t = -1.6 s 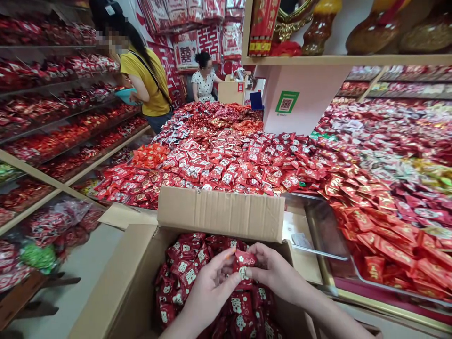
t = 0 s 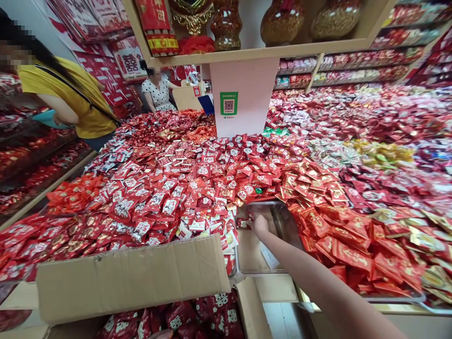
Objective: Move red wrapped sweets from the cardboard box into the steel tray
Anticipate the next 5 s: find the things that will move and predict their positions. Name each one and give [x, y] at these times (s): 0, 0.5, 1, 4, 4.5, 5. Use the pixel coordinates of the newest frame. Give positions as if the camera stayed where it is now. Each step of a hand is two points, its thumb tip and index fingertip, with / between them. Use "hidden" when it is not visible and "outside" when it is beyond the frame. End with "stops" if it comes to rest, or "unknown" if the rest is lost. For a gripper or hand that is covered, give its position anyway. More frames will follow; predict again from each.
dark red wrapped sweet: hidden hidden hidden [263, 234] [261, 225] [261, 230]
right hand: [247, 219]/[249, 221] [247, 218]/[250, 217] [260, 242]/[261, 244] [260, 229]/[262, 223] [261, 220]/[263, 220] outside/[223, 335]

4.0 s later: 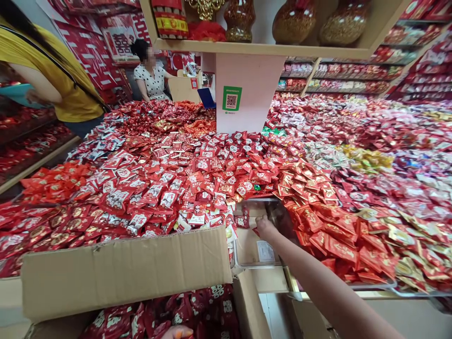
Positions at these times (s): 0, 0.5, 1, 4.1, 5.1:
dark red wrapped sweet: [257, 230] [256, 221] [261, 221] stops
dark red wrapped sweet: hidden hidden [223, 328] [242, 234] [241, 240]
right hand: [254, 225]/[256, 220] [257, 217]/[258, 217] outside/[226, 325] [240, 233]/[242, 225] [238, 230]/[239, 226]

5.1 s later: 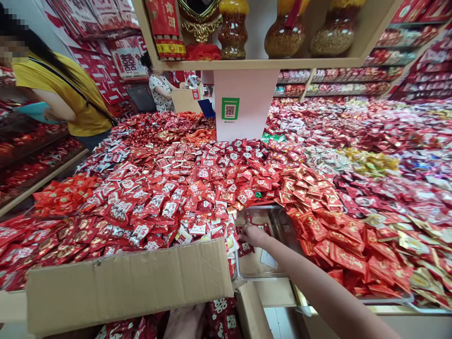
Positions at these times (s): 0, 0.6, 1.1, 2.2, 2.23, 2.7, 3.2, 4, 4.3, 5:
dark red wrapped sweet: [263, 229] [263, 229] [263, 229] [263, 229] [263, 229] [263, 229] [256, 223] [257, 224] [255, 222] [262, 228]
dark red wrapped sweet: [245, 248] [245, 248] [245, 248] [240, 229] [240, 229] [243, 227] hidden hidden hidden hidden
left hand: [194, 319]/[210, 296] [193, 320]/[209, 294] [194, 320]/[209, 294] [194, 319]/[209, 292] [195, 319]/[209, 292] [194, 320]/[208, 292] [195, 319]/[210, 294] [197, 318]/[211, 292] [191, 322]/[207, 305] [186, 314]/[194, 301]
right hand: [241, 238]/[243, 234] [241, 231]/[242, 226] [245, 227]/[246, 223] [245, 232]/[246, 227] [245, 232]/[245, 227] [240, 237]/[241, 232] [253, 231]/[256, 227] [259, 226]/[262, 223] [259, 226]/[262, 221] [260, 236]/[264, 235]

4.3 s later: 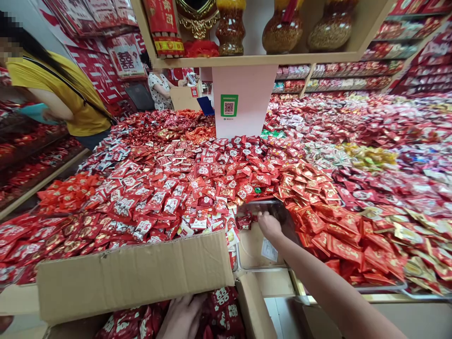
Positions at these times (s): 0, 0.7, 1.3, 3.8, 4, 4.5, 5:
left hand: [194, 313]/[209, 297] [189, 306]/[196, 294] outside/[211, 336] outside outside outside outside
right hand: [259, 221]/[262, 217] [260, 231]/[264, 231] outside/[231, 320] outside outside outside outside

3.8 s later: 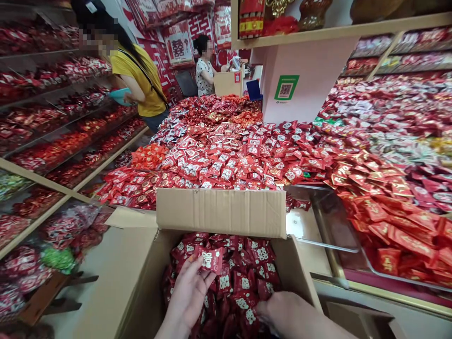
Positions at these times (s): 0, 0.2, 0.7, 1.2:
dark red wrapped sweet: [210, 260] [205, 270] [203, 280] [252, 263]
dark red wrapped sweet: [246, 309] [246, 309] [244, 284] [280, 299]
left hand: [204, 261]/[199, 256] [198, 265]/[196, 263] [215, 264]/[209, 257] [275, 273]/[263, 256]
right hand: [277, 315]/[262, 321] [259, 290]/[247, 286] [255, 280]/[249, 285] [287, 274]/[277, 267]

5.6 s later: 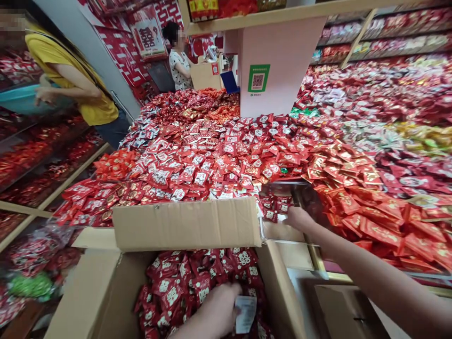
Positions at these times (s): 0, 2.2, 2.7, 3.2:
dark red wrapped sweet: [269, 216] [264, 210] [262, 206] [267, 207]
right hand: [283, 218]/[284, 217] [266, 215]/[265, 210] [266, 211]/[265, 206] [276, 210]/[275, 206]

